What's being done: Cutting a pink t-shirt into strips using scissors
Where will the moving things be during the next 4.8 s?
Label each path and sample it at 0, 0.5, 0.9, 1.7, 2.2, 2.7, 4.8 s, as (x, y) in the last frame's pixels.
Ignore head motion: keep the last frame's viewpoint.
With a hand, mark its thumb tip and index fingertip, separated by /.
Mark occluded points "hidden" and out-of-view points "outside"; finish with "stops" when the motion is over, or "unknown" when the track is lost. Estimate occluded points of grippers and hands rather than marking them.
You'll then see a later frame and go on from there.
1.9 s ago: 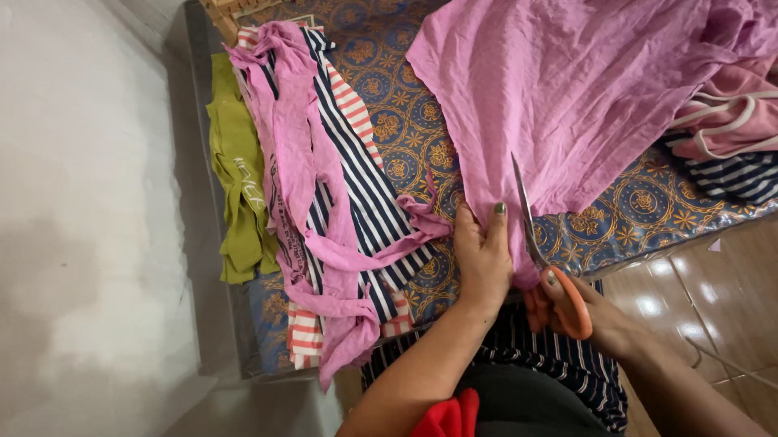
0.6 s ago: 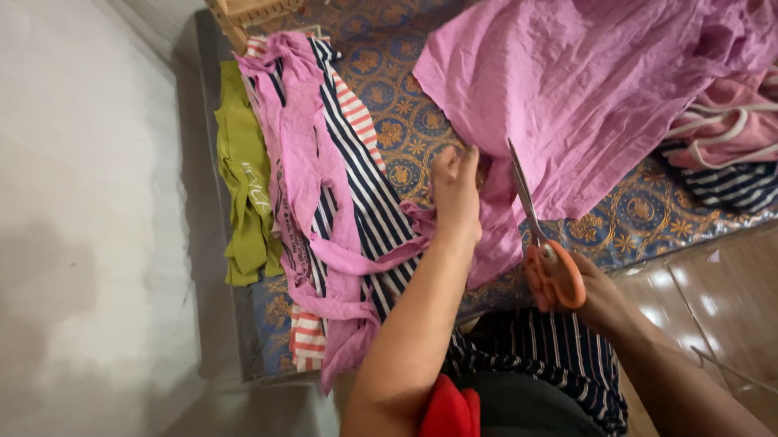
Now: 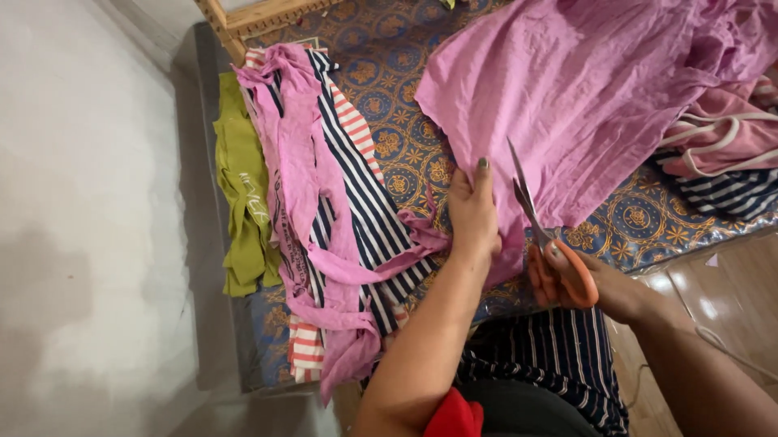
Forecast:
pink t-shirt: (577, 100) (572, 100) (578, 99) (589, 92) (591, 91) (585, 92) (591, 145)
left hand: (483, 164)/(492, 179) (473, 177)/(482, 190) (488, 193)/(497, 190) (483, 138)/(477, 152) (490, 174)/(493, 183) (483, 177)/(486, 192) (485, 252)/(476, 255)
right hand: (551, 247)/(534, 267) (543, 247)/(530, 263) (542, 235)/(537, 278) (557, 251)/(540, 255) (552, 244)/(540, 269) (547, 247)/(545, 281) unknown

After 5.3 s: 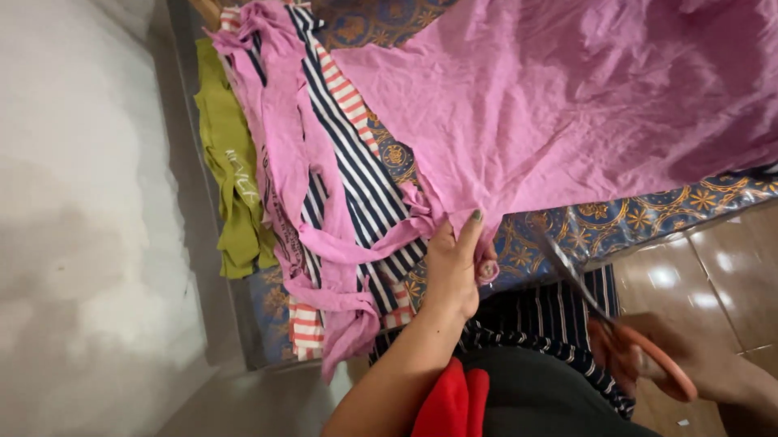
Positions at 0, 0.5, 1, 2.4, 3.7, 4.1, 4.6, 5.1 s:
orange-handled scissors: (610, 325) (559, 284) (547, 269) (542, 262) (555, 235) (532, 225) stops
left hand: (480, 220)/(479, 225) (490, 233)/(493, 234) (494, 235)/(497, 234) (488, 208)/(488, 202) (461, 154)/(454, 162) (475, 178)/(476, 188) (468, 186)/(470, 203) (465, 189)/(469, 200)
right hand: (621, 356)/(606, 366) (577, 307)/(557, 328) (557, 287)/(534, 294) (550, 277)/(530, 287) (566, 251)/(550, 265) (545, 234)/(541, 267) (538, 243)/(529, 260) (543, 234)/(540, 270)

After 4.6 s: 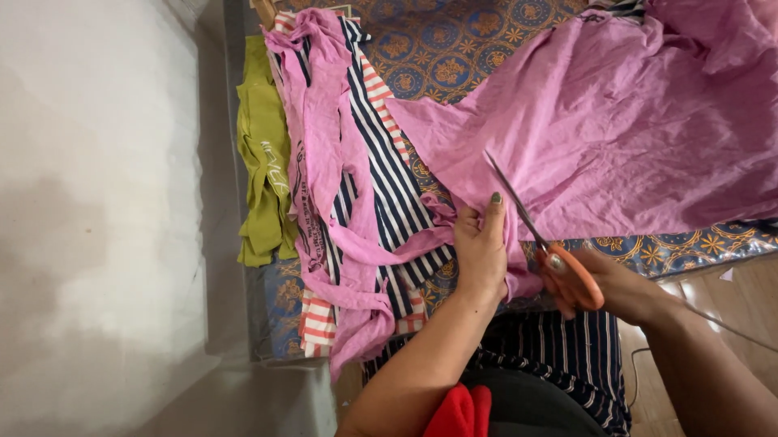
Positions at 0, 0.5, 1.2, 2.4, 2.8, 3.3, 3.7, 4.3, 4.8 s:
orange-handled scissors: (546, 249) (549, 246) (557, 252) (562, 246) (547, 241) (550, 238) (553, 245) (540, 243) (542, 256)
pink t-shirt: (626, 134) (636, 129) (629, 131) (639, 131) (641, 132) (633, 131) (639, 133) (638, 139) (640, 142)
left hand: (498, 201)/(496, 218) (496, 202)/(498, 214) (478, 170)/(474, 171) (472, 167)/(467, 174) (481, 195)/(482, 205) (479, 198)/(472, 198) (454, 175)/(460, 177) (450, 195)/(455, 193) (428, 191)/(433, 197)
right hand: (555, 265)/(544, 281) (564, 255)/(554, 291) (572, 267)/(551, 279) (580, 266)/(558, 274) (558, 248)/(566, 290) (562, 253)/(562, 276) (566, 257)/(561, 284) (553, 257)/(551, 281) (560, 276)/(556, 294)

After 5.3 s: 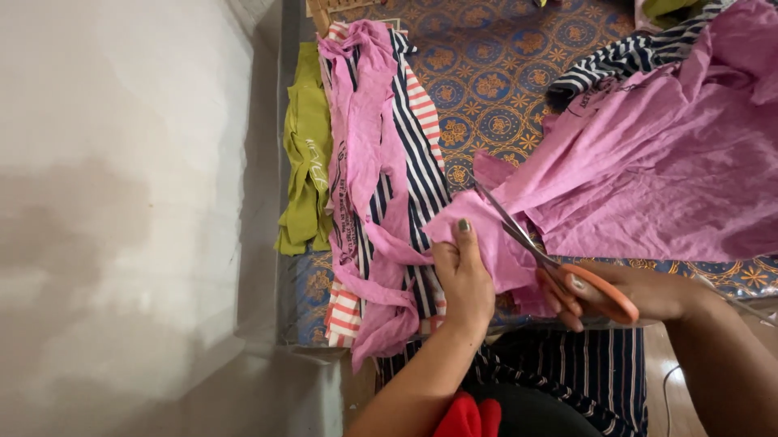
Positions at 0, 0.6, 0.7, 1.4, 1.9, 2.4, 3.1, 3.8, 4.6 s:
orange-handled scissors: (548, 265) (531, 258) (527, 255) (646, 178) (711, 199) (734, 197) (758, 186) outside outside
pink t-shirt: (675, 164) (664, 170) (663, 170) (668, 162) (735, 156) (735, 156) (735, 156) outside outside
pink fabric strip: (496, 245) (493, 250) (495, 256) (446, 283) (335, 164) (399, 219) (397, 215) (398, 189) (398, 189)
left hand: (463, 227)/(473, 253) (467, 238)/(480, 258) (470, 245)/(484, 261) (411, 259)/(423, 268) outside (440, 73)/(427, 59) (457, 199)/(461, 179) (540, 112)/(556, 112) (511, 193)/(513, 186)
right hand: (573, 284)/(576, 309) (542, 271)/(542, 296) (539, 269)/(539, 295) (646, 207)/(633, 206) (692, 200)/(704, 193) (708, 195)/(703, 205) (727, 188)/(715, 194) outside outside

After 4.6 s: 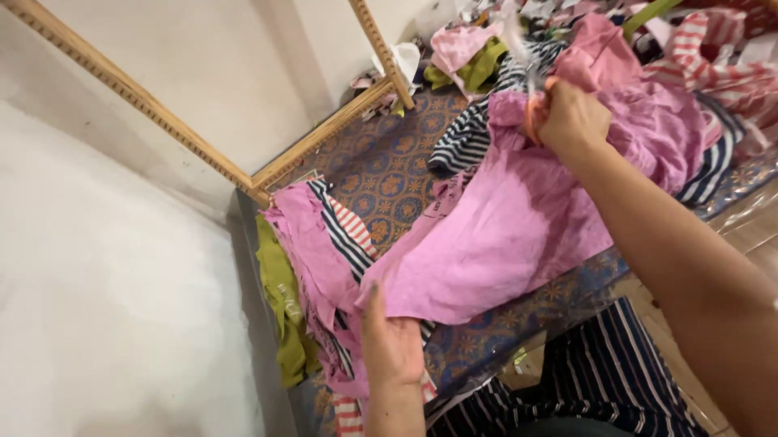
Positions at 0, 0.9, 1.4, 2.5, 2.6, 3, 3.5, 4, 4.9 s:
orange-handled scissors: (534, 100) hidden hidden (696, 224) (719, 235) (641, 294) (624, 400) (575, 386) (580, 381)
pink t-shirt: (541, 206) (534, 114) (534, 132) (543, 172) (537, 182) (535, 180) (547, 182) (547, 185) (547, 189)
left hand: (376, 289)/(383, 282) (271, 140)/(296, 122) (219, 67)/(252, 43) (484, 343)/(478, 310) (488, 347)/(488, 331) (522, 334)/(509, 313) (517, 312)/(520, 291) (503, 318)/(502, 305) (516, 298)/(481, 280)
right hand: (543, 107)/(549, 109) (617, 113)/(614, 95) (638, 165)/(638, 151) (663, 230)/(680, 213) (683, 225)/(682, 223) (650, 310)/(631, 306) (634, 425)/(621, 434) (581, 405)/(573, 417) (587, 401)/(576, 419)

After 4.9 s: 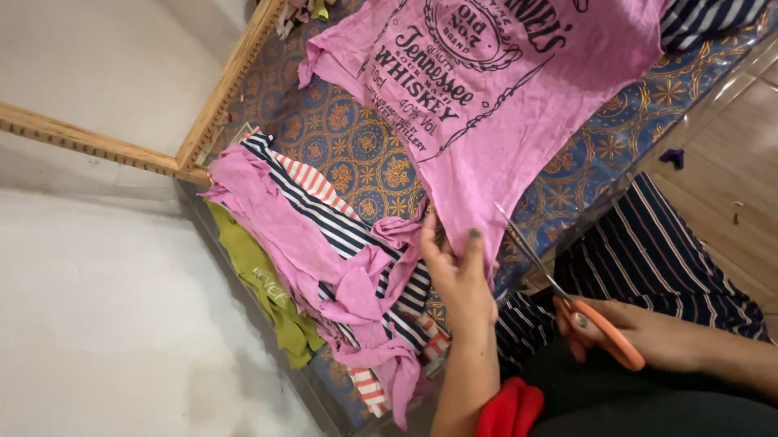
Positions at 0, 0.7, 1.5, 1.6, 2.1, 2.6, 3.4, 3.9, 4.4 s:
orange-handled scissors: (565, 297) (540, 289) (533, 283) (533, 283) (535, 276) (531, 245) (540, 251) (528, 230) (519, 204)
pink t-shirt: (492, 79) (490, 78) (490, 79) (490, 77) (485, 75) (486, 53) (474, 46) (459, 51) (444, 46)
left hand: (479, 235)/(437, 218) (489, 239)/(478, 234) (495, 244)/(484, 237) (493, 245)/(482, 237) (487, 244)/(473, 233) (498, 250)/(482, 233) (419, 179)/(436, 163) (432, 167)/(442, 176) (421, 169)/(433, 173)
right hand: (575, 321)/(565, 336) (545, 312)/(535, 321) (540, 306)/(526, 321) (540, 305)/(530, 319) (540, 299)/(537, 315) (542, 261)/(527, 285) (545, 269)/(539, 284) (538, 238)/(535, 272) (525, 208)/(535, 245)

